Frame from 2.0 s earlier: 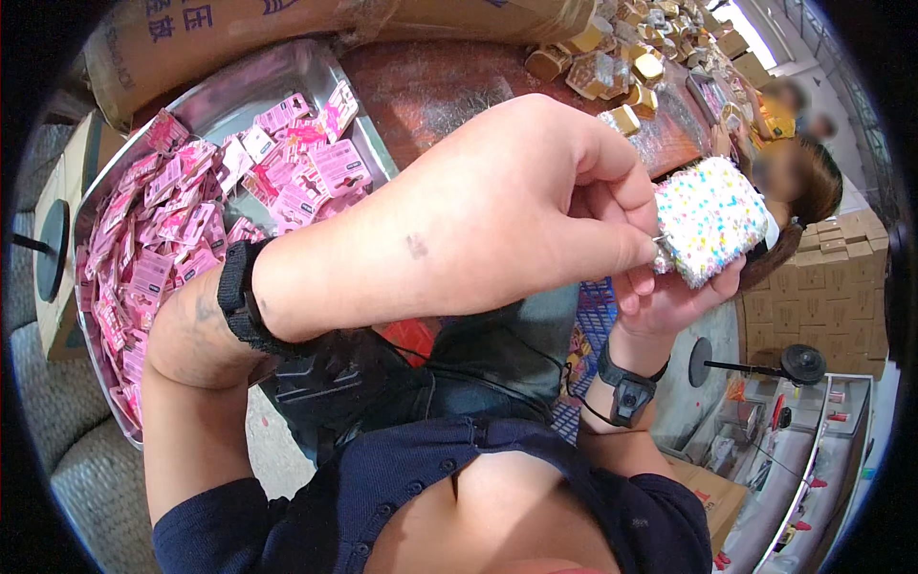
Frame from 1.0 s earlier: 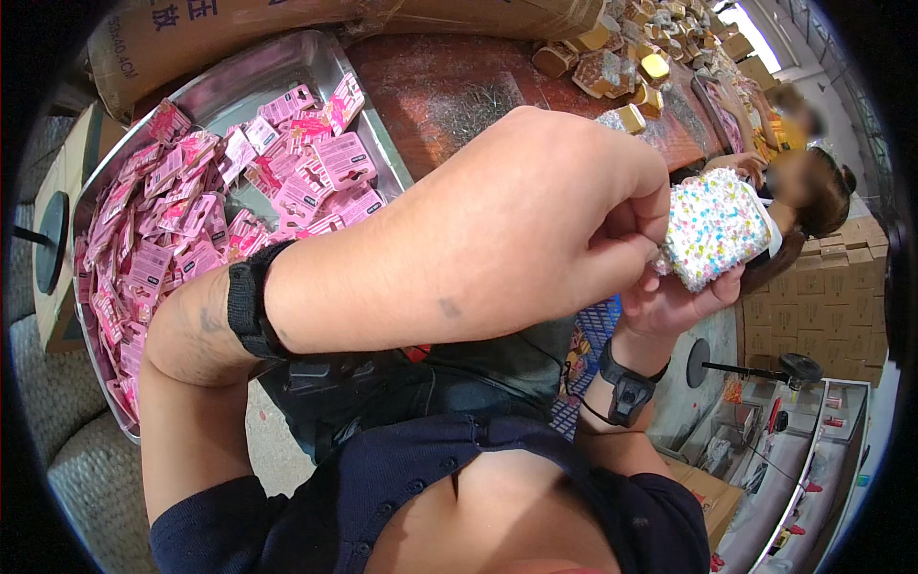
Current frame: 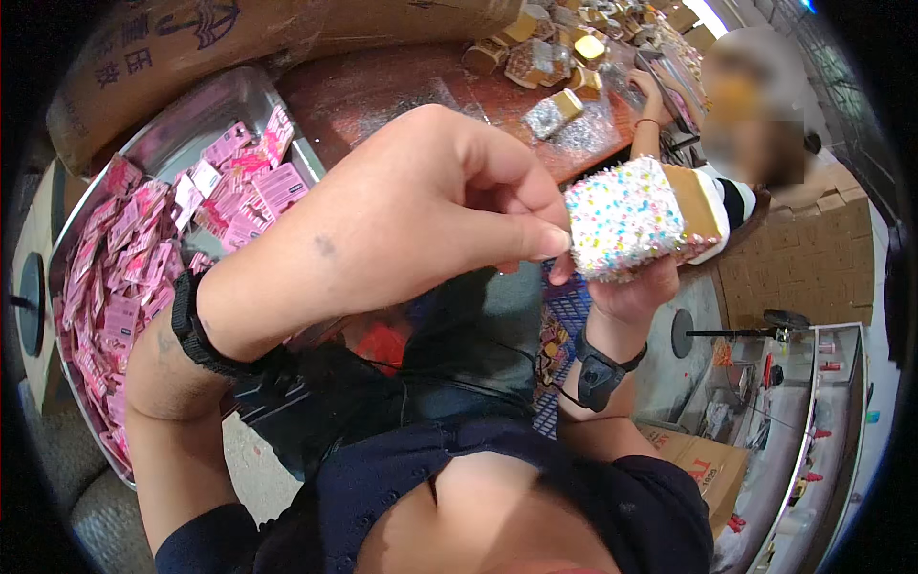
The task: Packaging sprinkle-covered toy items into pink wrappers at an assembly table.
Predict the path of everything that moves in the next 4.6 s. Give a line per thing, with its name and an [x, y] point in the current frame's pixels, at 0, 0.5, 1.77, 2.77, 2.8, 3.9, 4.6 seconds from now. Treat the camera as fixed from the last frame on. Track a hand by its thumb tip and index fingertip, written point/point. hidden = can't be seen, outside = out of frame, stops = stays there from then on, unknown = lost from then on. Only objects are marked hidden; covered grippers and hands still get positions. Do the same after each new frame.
sprinkle-covered toy cake: [641, 218] [642, 201] [583, 275] hidden hidden hidden hidden
left hand: [559, 248]/[546, 241] [586, 231]/[572, 168] [377, 150]/[376, 124] [363, 150]/[365, 109] [353, 158]/[355, 114] [377, 122]/[388, 92] [221, 102]/[207, 93]
right hand: [658, 279]/[644, 178] [680, 255]/[619, 153] [597, 256]/[619, 227] [427, 134]/[427, 126] [428, 134]/[428, 128] [449, 126]/[448, 119] [464, 115]/[468, 106]

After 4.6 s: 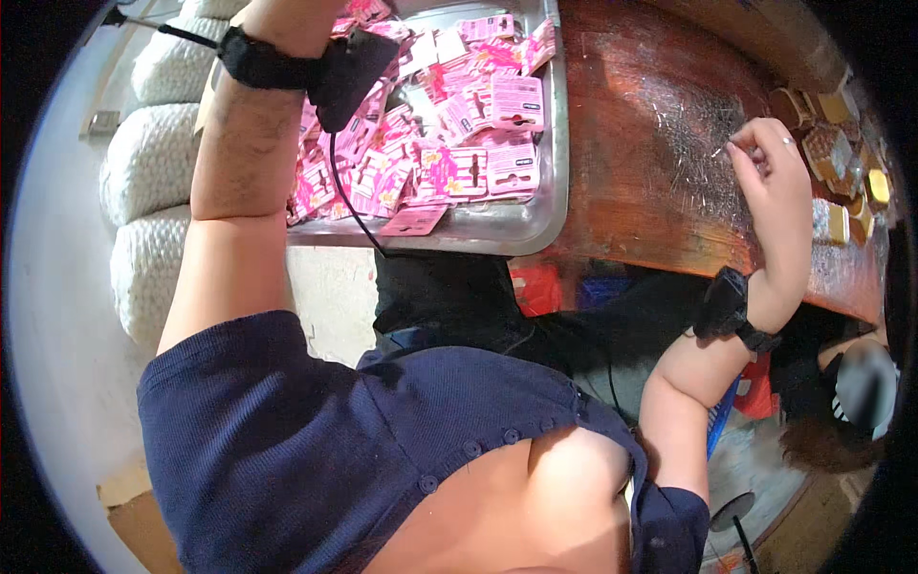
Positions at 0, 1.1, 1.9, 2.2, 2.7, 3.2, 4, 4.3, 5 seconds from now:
sprinkle-covered toy cake: [829, 221] [829, 221] [829, 221] [829, 221] [829, 221] [829, 221] [847, 258] [826, 288] [837, 319]
pink hang tag with loop: hidden [731, 35] [752, 116] [752, 205] [714, 173] [704, 168] hidden hidden [627, 251]
left hand: outside [745, 33]/[758, 82] [768, 117]/[753, 131] [763, 117]/[778, 107] [755, 163]/[774, 148] [769, 143]/[762, 137] [761, 219]/[751, 206] [764, 252]/[756, 247] [769, 301]/[744, 319]
right hand: [737, 148]/[746, 142] [802, 141]/[813, 142] [741, 157]/[751, 149] [817, 184]/[804, 162] [779, 163]/[759, 127] [776, 169]/[753, 127] [859, 257]/[878, 247] [856, 324]/[872, 268] [859, 370]/[878, 269]

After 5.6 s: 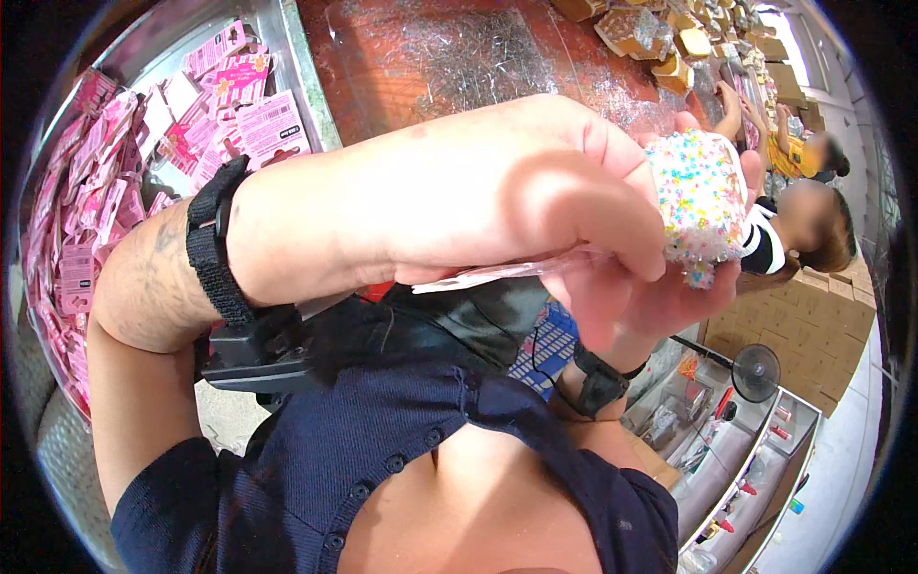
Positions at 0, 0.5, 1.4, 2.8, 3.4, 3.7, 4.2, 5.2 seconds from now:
sprinkle-covered toy cake: [696, 198] [717, 213] [658, 267] hidden hidden hidden hidden hidden
pink hang tag with loop: [480, 276] [489, 291] [613, 250] hidden hidden hidden hidden hidden
pink hang tag with loop: hidden hidden hidden [529, 40] outside outside outside [464, 37]
left hand: [658, 272]/[636, 265] [658, 252]/[636, 247] outside outside outside outside outside [553, 9]/[537, 6]
right hand: [751, 263]/[735, 146] [762, 283]/[779, 192] [659, 267]/[694, 222] [561, 16]/[548, 9] [527, 75]/[534, 67] [513, 86]/[521, 73] [545, 77]/[548, 71] [573, 73]/[566, 66]

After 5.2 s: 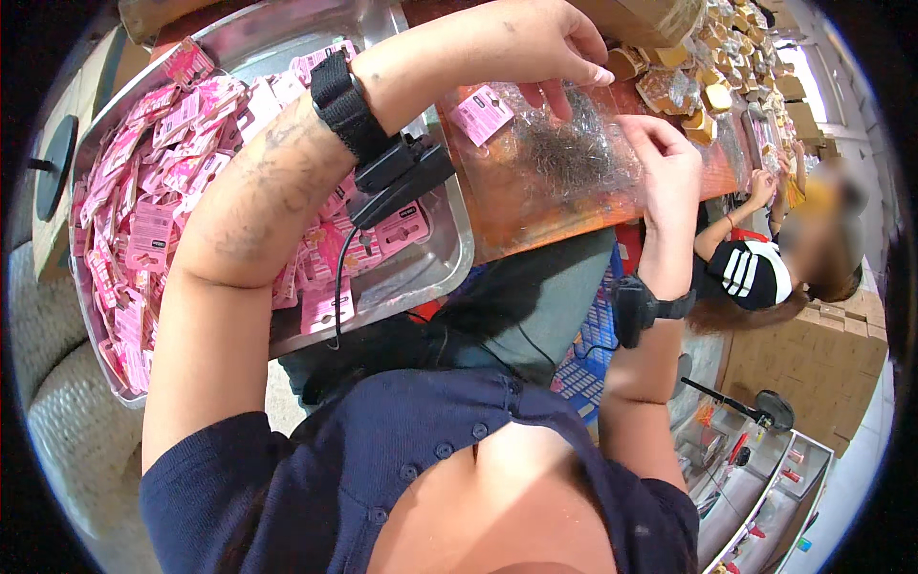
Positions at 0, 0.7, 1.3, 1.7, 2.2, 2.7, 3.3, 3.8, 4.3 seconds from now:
sprinkle-covered toy cake: [666, 89] [666, 89] [666, 89] [666, 89] [666, 89] [666, 89] [666, 89] [663, 93] [706, 189]
pink hang tag with loop: [542, 95] [566, 143] [563, 141] [570, 157] [573, 149] [603, 156] [598, 152] [591, 147] [585, 245]
left hand: [613, 81]/[598, 73] [630, 147]/[638, 117] [612, 117]/[612, 83] [618, 123]/[627, 90] [631, 107]/[631, 72] [671, 128]/[657, 129] [650, 112]/[650, 116] [641, 115]/[632, 114] [697, 232]/[685, 223]
right hand: [619, 130]/[613, 123] [665, 125]/[661, 129] [653, 139]/[653, 145] [659, 140]/[655, 144] [637, 132]/[628, 121] [663, 139]/[643, 106] [646, 126]/[630, 108] [647, 93]/[685, 90] [680, 214]/[746, 187]

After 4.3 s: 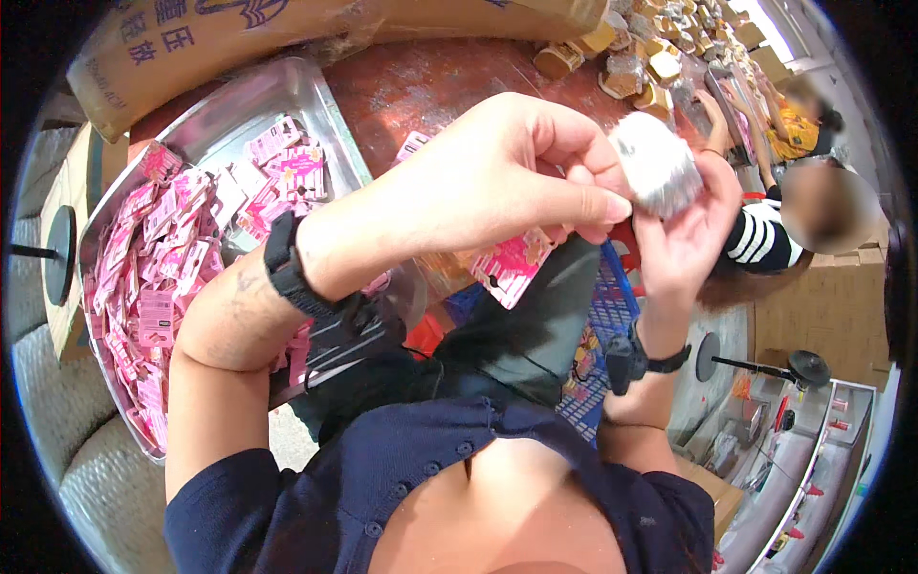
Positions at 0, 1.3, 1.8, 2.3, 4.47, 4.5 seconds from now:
sprinkle-covered toy cake: [656, 165] [686, 229] [684, 232] [684, 232] [669, 264] [656, 277]
pink hang tag with loop: [514, 261] hidden hidden hidden [597, 249] [597, 250]
left hand: [629, 216]/[618, 210] [629, 269]/[611, 263] [622, 260]/[603, 254] [622, 260]/[599, 254] [477, 92]/[466, 68] [461, 101]/[453, 79]
right hand: [637, 198]/[697, 149] [662, 261]/[724, 233] [664, 267]/[708, 235] [665, 268]/[708, 234] [685, 294]/[691, 240] [675, 298]/[682, 244]

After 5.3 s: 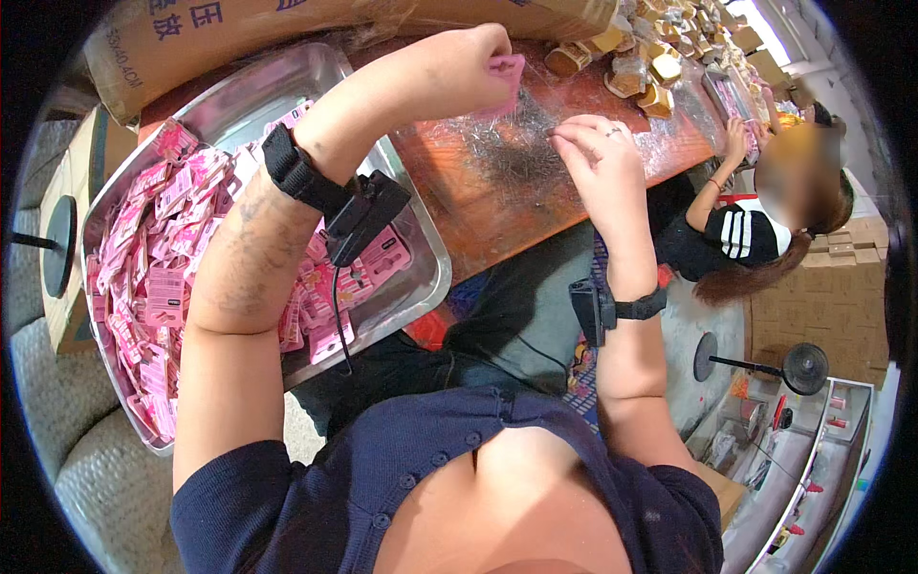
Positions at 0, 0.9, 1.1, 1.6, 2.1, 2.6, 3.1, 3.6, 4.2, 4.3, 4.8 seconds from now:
pink hang tag with loop: [505, 83] [544, 38] [550, 45] [537, 42] [533, 44] [534, 48] [535, 48] [530, 50] [561, 57] [561, 55] [551, 179]
left hand: [507, 95]/[493, 76] [542, 52]/[533, 27] [548, 57]/[543, 33] [536, 52]/[526, 28] [532, 53]/[519, 25] [531, 52]/[516, 24] [531, 53]/[519, 24] [529, 55]/[515, 29] [569, 57]/[560, 41] [567, 56]/[560, 40] [572, 123]/[603, 109]
right hand: [558, 144]/[558, 135] [602, 113]/[586, 112] [606, 113]/[590, 109] [575, 140]/[571, 125] [600, 112]/[582, 110] [592, 118]/[588, 128] [553, 147]/[552, 154] [603, 113]/[603, 138] [620, 109]/[611, 133] [614, 112]/[609, 140] [622, 106]/[630, 148]

